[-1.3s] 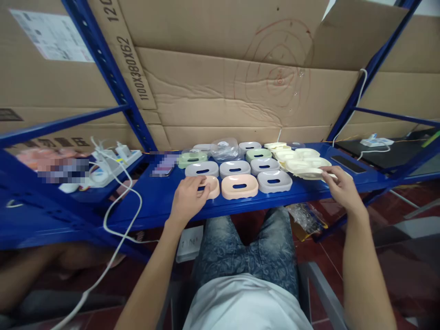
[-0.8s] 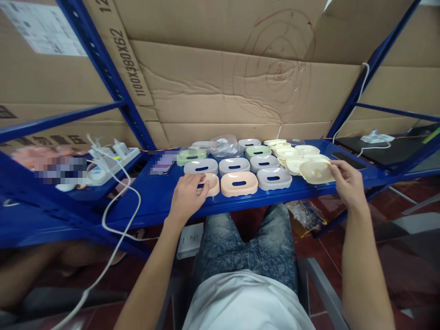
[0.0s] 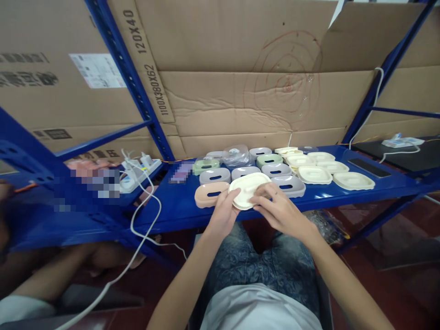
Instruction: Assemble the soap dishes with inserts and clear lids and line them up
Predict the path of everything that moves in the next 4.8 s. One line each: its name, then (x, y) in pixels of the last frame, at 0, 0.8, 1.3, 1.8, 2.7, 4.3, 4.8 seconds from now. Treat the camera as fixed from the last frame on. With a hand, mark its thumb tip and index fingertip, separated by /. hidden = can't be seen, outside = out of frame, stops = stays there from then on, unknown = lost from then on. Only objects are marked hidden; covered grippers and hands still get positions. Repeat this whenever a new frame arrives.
cream soap dish insert: (249, 190) (243, 187) (246, 209) (248, 194) (248, 193) (256, 155) (250, 154)
grey slotted soap dish: (290, 187) (282, 184) (251, 192) (248, 190) (247, 192) (253, 141) (245, 139)
clear lid with sticker: (307, 149) (307, 149) (307, 149) (307, 149) (307, 149) (306, 145) (309, 137)
left hand: (243, 187)/(245, 183) (225, 179)/(233, 175) (233, 180)/(248, 179) (248, 194)/(244, 179) (247, 192)/(244, 183) (244, 149)/(246, 148) (238, 147)/(242, 146)
right hand: (256, 207)/(249, 202) (289, 190)/(286, 186) (259, 209)/(252, 203) (257, 206)/(247, 204) (257, 205)/(251, 194) (304, 148)/(303, 142) (305, 138)/(312, 132)

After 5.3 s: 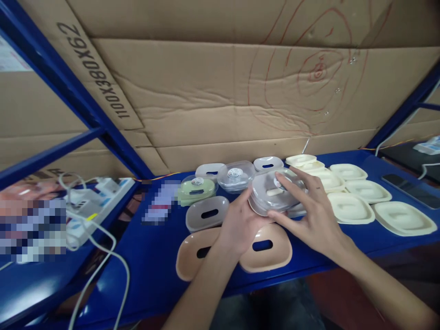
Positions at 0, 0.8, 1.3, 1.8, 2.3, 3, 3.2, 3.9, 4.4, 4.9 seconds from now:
grey slotted soap dish: (275, 194) (273, 196) (267, 191) (275, 183) (282, 154) (269, 163) stops
clear lid with sticker: (278, 187) (273, 191) (267, 187) (276, 179) (282, 148) (269, 158) stops
cream soap dish insert: (350, 208) (350, 208) (350, 208) (350, 208) (350, 208) (350, 208) (350, 208) (350, 208) (346, 208) (337, 226)
left hand: (271, 191)/(265, 176) (270, 192)/(263, 180) (262, 187)/(256, 179) (246, 177)/(248, 175) (246, 183)/(250, 182) (264, 197)/(267, 193) (261, 195)/(264, 191) (255, 193)/(260, 189) (271, 204)/(273, 199) (294, 221)/(295, 208)
right hand: (270, 213)/(276, 174) (274, 209)/(276, 178) (277, 179)/(271, 168) (292, 169)/(286, 168) (293, 138)/(299, 141) (280, 149)/(281, 157) (283, 149)/(286, 147) (281, 193)/(282, 185) (351, 224)/(340, 209) (348, 248)/(334, 243)

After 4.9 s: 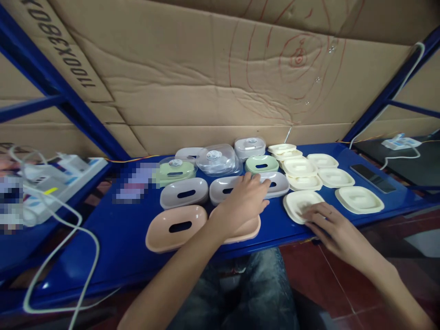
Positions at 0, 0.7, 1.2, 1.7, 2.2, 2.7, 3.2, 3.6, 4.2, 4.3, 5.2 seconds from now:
cream soap dish insert: (303, 205) (293, 208) (287, 207) (287, 196) (289, 192) (262, 160) (196, 136) (173, 136) (199, 139) (216, 147) (214, 156)
grey slotted soap dish: (275, 184) (275, 182) (285, 188) (285, 196) (289, 193) (270, 162) (213, 139) (183, 137) (208, 142) (225, 151) (235, 160)
clear lid with sticker: (216, 157) (216, 157) (216, 157) (216, 157) (216, 157) (216, 157) (216, 158) (216, 159) (273, 129) (260, 133) (239, 154)
left hand: (265, 201)/(268, 190) (266, 192)/(266, 187) (278, 205)/(275, 194) (277, 216)/(276, 199) (280, 216)/(283, 194) (257, 158)/(256, 158) (203, 142)/(196, 141) (169, 138)/(154, 129) (183, 136)/(184, 127) (205, 141)/(208, 132) (230, 146)/(227, 143)
right hand: (309, 224)/(299, 220) (290, 229)/(276, 217) (303, 217)/(297, 211) (296, 204)/(300, 195) (303, 193)/(314, 191) (283, 164)/(299, 157) (248, 130)/(240, 135) (213, 173)/(208, 149) (268, 127)/(268, 116) (260, 140)/(259, 122) (239, 169)/(235, 145)

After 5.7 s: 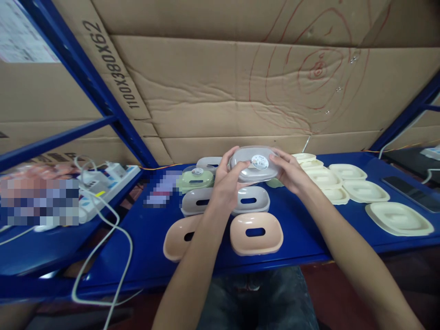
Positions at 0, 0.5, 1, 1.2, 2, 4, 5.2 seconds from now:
grey slotted soap dish: (268, 158) (268, 158) (268, 158) (268, 158) hidden (253, 154) (242, 151)
clear lid with sticker: (268, 153) (268, 153) (268, 153) (268, 153) hidden (254, 147) (242, 142)
grey slotted soap dish: (254, 166) (255, 163) (294, 143) (287, 142) (234, 155) (249, 176) (242, 171)
clear lid with sticker: (256, 161) (256, 158) (295, 139) (288, 138) (234, 148) hidden hidden
left hand: (251, 160)/(240, 148) (246, 149)/(238, 146) (227, 149)/(232, 152) (227, 151)/(232, 154) (232, 150)/(225, 150) (232, 146)/(237, 147) (219, 142)/(231, 142)
right hand: (267, 155)/(263, 153) (272, 153)/(269, 150) (312, 133)/(307, 139) (303, 130)/(302, 138) unknown

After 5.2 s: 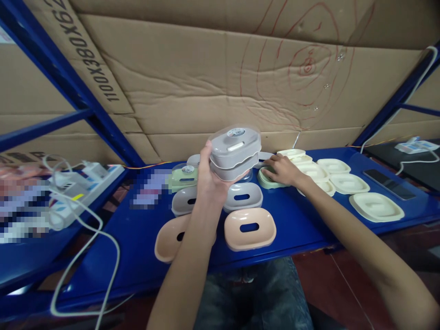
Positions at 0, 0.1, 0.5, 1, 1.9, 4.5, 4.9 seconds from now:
grey slotted soap dish: (234, 148) (235, 148) (236, 148) (236, 148) (263, 125) (267, 153) (267, 152)
clear lid with sticker: (234, 138) (235, 138) (235, 138) (236, 139) (264, 119) (267, 149) (267, 148)
green slotted soap dish: (272, 179) (273, 181) (272, 189) (273, 194) stops
grey slotted soap dish: (265, 158) (265, 158) (265, 158) (272, 168) (279, 174) stops
left hand: (210, 139)/(223, 138) (210, 139)/(222, 138) (211, 139)/(223, 139) (212, 139)/(224, 139) (220, 145)/(232, 147) (224, 148)/(219, 147) (224, 148)/(219, 147)
right hand: (262, 170)/(264, 164) (262, 171)/(265, 166) (264, 173)/(270, 172) (270, 176)/(277, 177) (264, 129)/(267, 113) (262, 162)/(260, 146) (260, 162)/(255, 148)

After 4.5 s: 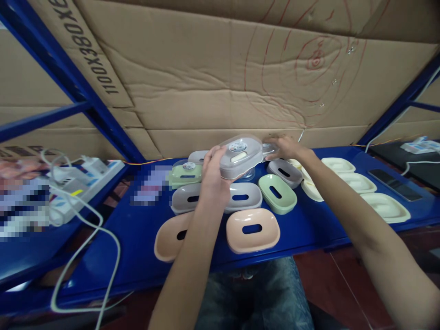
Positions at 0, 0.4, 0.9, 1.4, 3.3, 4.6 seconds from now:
grey slotted soap dish: (241, 159) (241, 158) (241, 158) (243, 157) (248, 152) (239, 158)
clear lid with sticker: (240, 149) (240, 148) (241, 149) (242, 148) (250, 145) (239, 153)
right hand: (265, 160)/(263, 144) (263, 160)/(258, 146) (263, 160)/(260, 145) (270, 160)/(265, 146) (248, 165)/(237, 132) (244, 164)/(238, 148)

